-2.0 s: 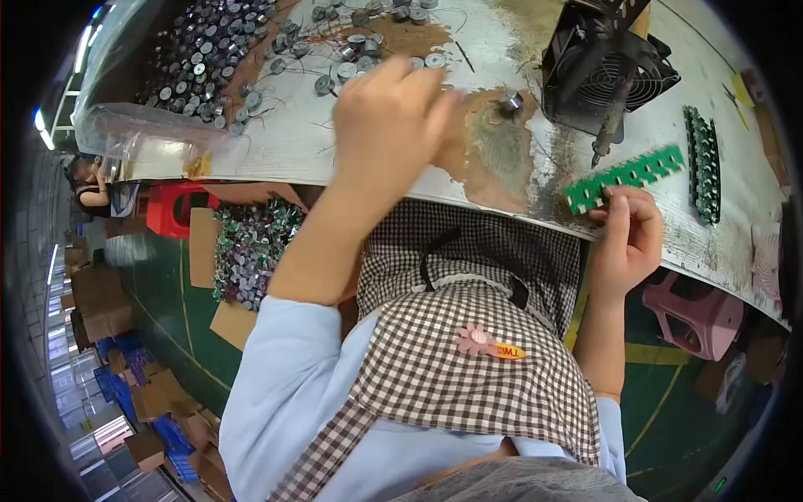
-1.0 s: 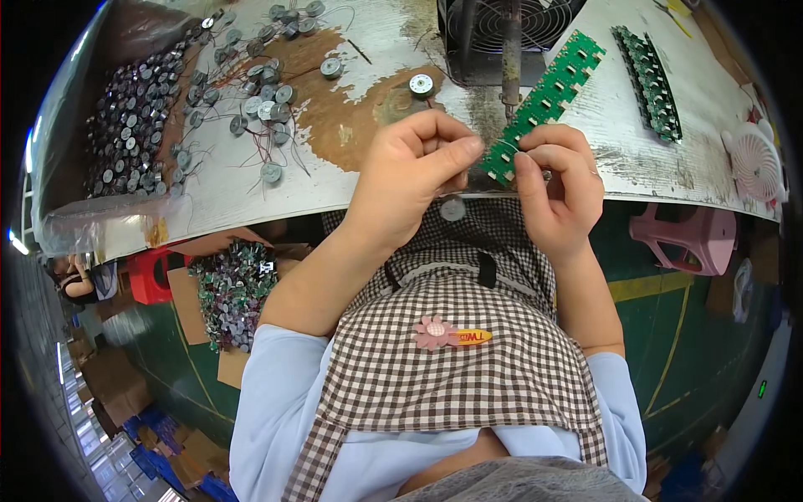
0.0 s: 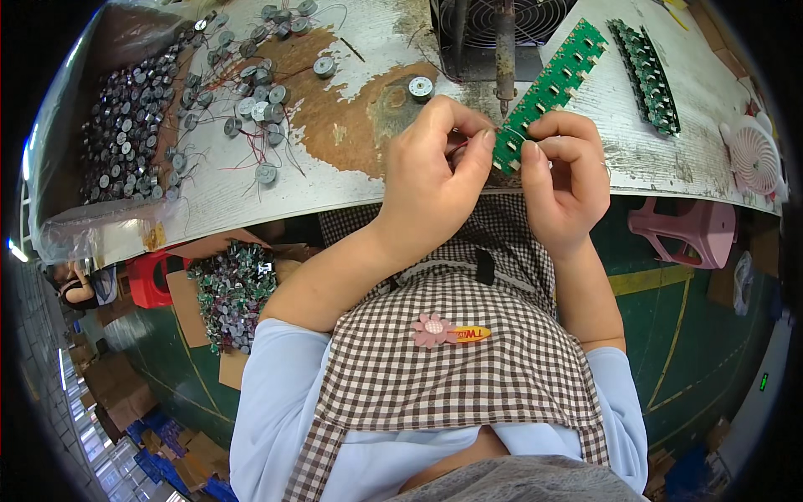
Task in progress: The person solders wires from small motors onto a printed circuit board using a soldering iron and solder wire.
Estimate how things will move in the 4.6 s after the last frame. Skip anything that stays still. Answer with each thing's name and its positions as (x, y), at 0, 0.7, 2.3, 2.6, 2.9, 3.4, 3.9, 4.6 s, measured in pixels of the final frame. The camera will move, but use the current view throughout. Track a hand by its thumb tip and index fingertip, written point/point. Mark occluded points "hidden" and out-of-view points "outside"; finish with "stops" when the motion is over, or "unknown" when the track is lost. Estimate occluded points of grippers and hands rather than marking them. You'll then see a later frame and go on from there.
green circuit board strip: (548, 97) (548, 92) (524, 122) (534, 114) (530, 112) (535, 106) (531, 108) (527, 110)
small round motor with wires: (324, 67) (324, 67) hidden hidden (418, 207) hidden hidden hidden
left hand: (487, 135)/(476, 130) (492, 141)/(482, 137) (343, 65)/(323, 70) (386, 109)/(387, 110) (453, 135)/(458, 136) (486, 138)/(480, 132) (486, 132)/(480, 123) (487, 135)/(478, 133)
right hand: (524, 143)/(537, 148) (520, 147)/(534, 148) (522, 119)/(530, 125) (532, 130)/(539, 135) (521, 143)/(531, 146) (519, 145)/(529, 145) (519, 141)/(531, 144) (512, 144)/(524, 147)

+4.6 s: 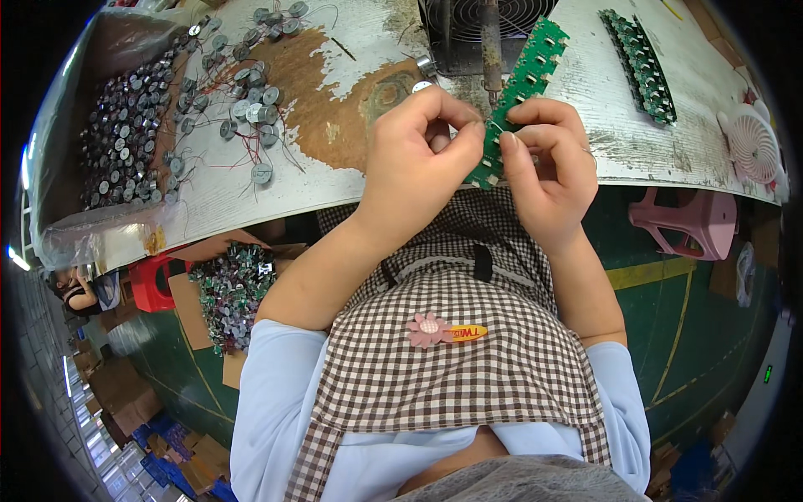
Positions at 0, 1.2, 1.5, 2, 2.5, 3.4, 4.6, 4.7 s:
green circuit board strip: (517, 102) (525, 118) (512, 125) (510, 126) (511, 126) (504, 117) stops
small round motor with wires: hidden hidden hidden hidden (292, 56) hidden (443, 134) (444, 132)
left hand: (478, 129)/(469, 127) (466, 116)/(458, 93) (268, 30)/(263, 22) (294, 39)/(298, 23) (295, 67)/(303, 40) (461, 133)/(458, 136) (480, 130)/(473, 130) (485, 129)/(478, 124)
right hand: (503, 137)/(515, 139) (554, 115)/(552, 122) (539, 122)/(537, 129) (535, 121)/(536, 130) (533, 122)/(538, 133) (507, 143)/(518, 143) (508, 139)/(517, 135) (509, 136)/(519, 134)

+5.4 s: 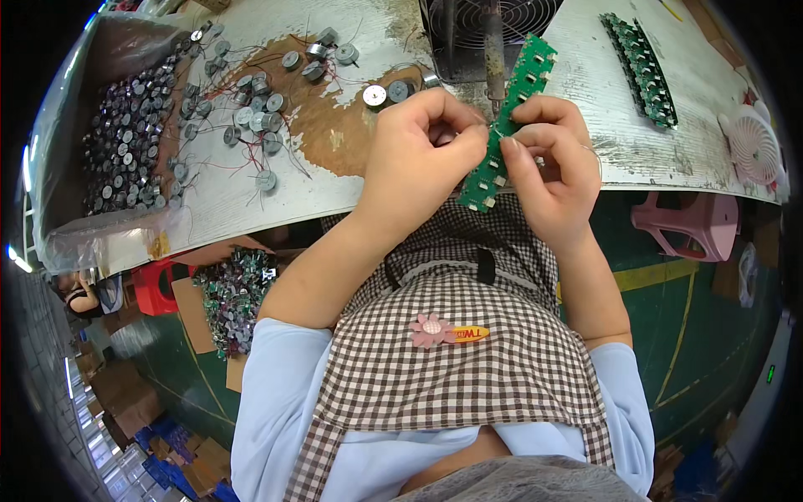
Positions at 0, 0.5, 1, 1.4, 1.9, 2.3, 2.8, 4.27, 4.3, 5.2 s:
green circuit board strip: (507, 122) (508, 124) (515, 137) (508, 149) (504, 148) (500, 145) (495, 143) (498, 144) (495, 146) (498, 164)
small round motor with wires: (444, 137) (422, 120) (399, 103) (380, 90) stops
small round motor with wires: (374, 95) (374, 95) (374, 95) (374, 95) (374, 136) (374, 170) hidden hidden hidden (412, 143)
left hand: (483, 131)/(476, 131) (486, 135)/(477, 134) (491, 145)/(485, 141) (388, 89)/(353, 87) (366, 114)/(363, 102) (396, 109)/(400, 111) (471, 137)/(462, 138) (479, 143)/(473, 144) (477, 144)/(472, 145) (271, 25)/(265, 24)
right hand: (508, 142)/(518, 141) (505, 138)/(515, 136) (524, 138)/(538, 134) (546, 129)/(543, 133) (535, 128)/(537, 133) (521, 144)/(531, 144) (509, 148)/(518, 144) (504, 141)/(515, 137) (502, 143)/(512, 138) (538, 124)/(537, 130)

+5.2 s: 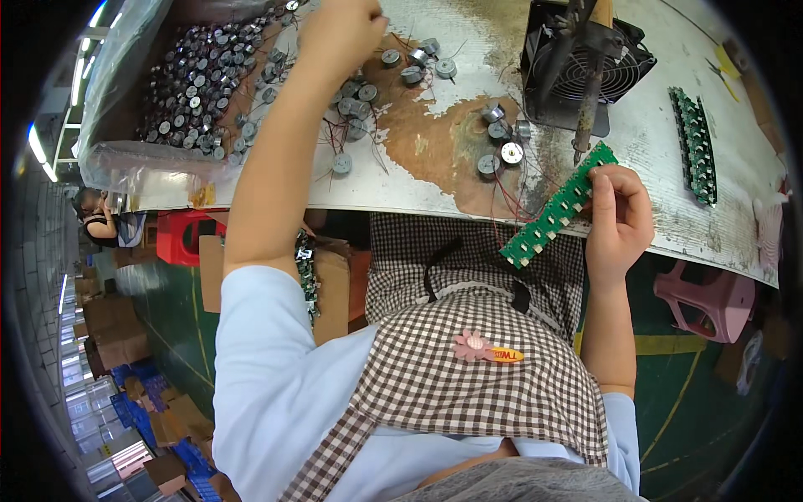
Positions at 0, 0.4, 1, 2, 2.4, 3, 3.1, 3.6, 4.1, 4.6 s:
thin solder wire: hidden hidden hidden hidden hidden hidden hidden hidden (585, 184) (567, 199)
small round motor with wires: hidden hidden hidden hidden hidden (405, 119) (405, 119) (405, 119) (419, 113) (461, 135)
left hand: (377, 19)/(371, 17) outside (351, 31)/(351, 31) (344, 30)/(349, 32) (305, 93)/(311, 68) (388, 61)/(386, 38) (367, 63)/(355, 35) (348, 162)/(344, 135) (406, 66)/(406, 50) (531, 176)/(529, 175)
right hand: (601, 178)/(599, 183) (598, 181)/(597, 183) (596, 180)/(596, 185) (591, 182)/(595, 188) (595, 183)/(596, 186) (593, 182)/(594, 187) (593, 185)/(594, 188) (591, 183)/(595, 189) (590, 189)/(594, 188) (566, 205)/(580, 203)

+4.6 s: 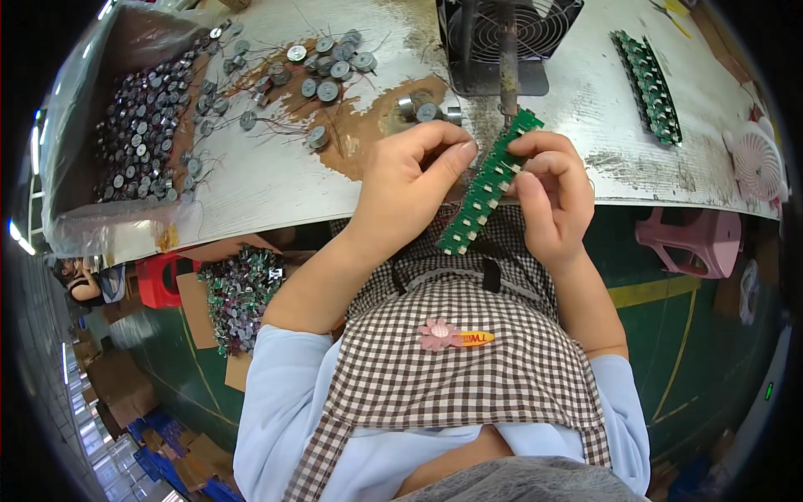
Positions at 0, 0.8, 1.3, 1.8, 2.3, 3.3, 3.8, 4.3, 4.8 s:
green circuit board strip: (489, 181) (505, 171) (502, 174) (503, 170) (501, 178) (509, 187) (497, 192) (483, 191) (485, 192)
thin solder wire: (512, 168) (516, 143) (512, 150) hidden hidden hidden hidden hidden (516, 158)
small round motor with wires: (388, 127) (458, 151) (455, 156) hidden hidden hidden (423, 171) hidden hidden
small round motor with wires: hidden hidden hidden hidden hidden hidden hidden (415, 191) (436, 168)
left hand: (469, 152)/(468, 151) (492, 142)/(486, 149) (490, 147)/(483, 152) (494, 147)/(490, 147) (498, 151)/(491, 149) (503, 166)/(492, 160) (283, 66)/(282, 55) (389, 113)/(396, 97) (489, 152)/(482, 155)
right hand: (512, 174)/(527, 170) (523, 151)/(532, 150) (521, 157)/(529, 157) (523, 146)/(529, 143) (522, 154)/(527, 151) (537, 155)/(543, 153) (544, 139)/(546, 143) (519, 160)/(523, 156) (523, 164)/(530, 162)

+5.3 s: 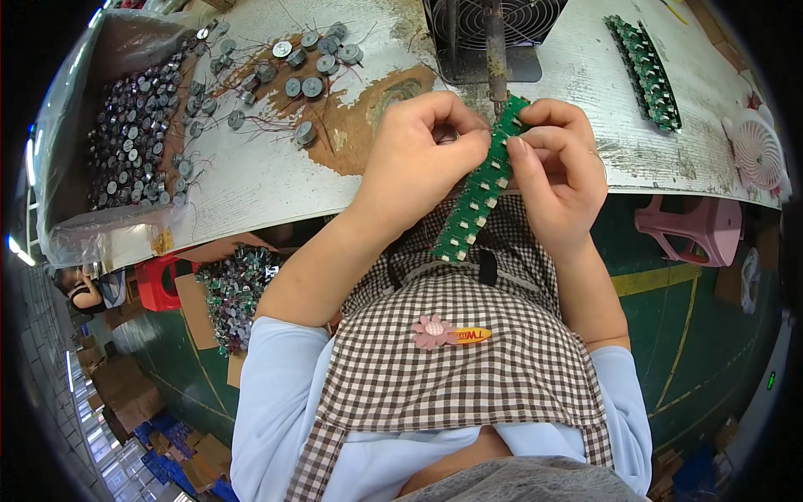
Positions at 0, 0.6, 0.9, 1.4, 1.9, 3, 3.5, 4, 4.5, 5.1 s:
small round motor with wires: (445, 136) (447, 136) hidden hidden hidden (436, 174) (436, 174) (436, 174) hidden hidden
left hand: (481, 139)/(477, 139) (490, 136)/(483, 138) (488, 121)/(479, 124) (489, 127)/(480, 127) (488, 137)/(478, 132) (299, 111)/(284, 103) (257, 77)/(255, 59) (405, 120)/(408, 124) (472, 138)/(468, 140) (481, 133)/(475, 138)
right hand: (514, 144)/(524, 140) (518, 148)/(527, 148) (514, 133)/(522, 130) (514, 133)/(524, 131) (510, 141)/(519, 140) (530, 132)/(536, 137) (526, 131)/(534, 136) (514, 141)/(522, 140) (506, 154)/(515, 153) (511, 154)/(520, 153)

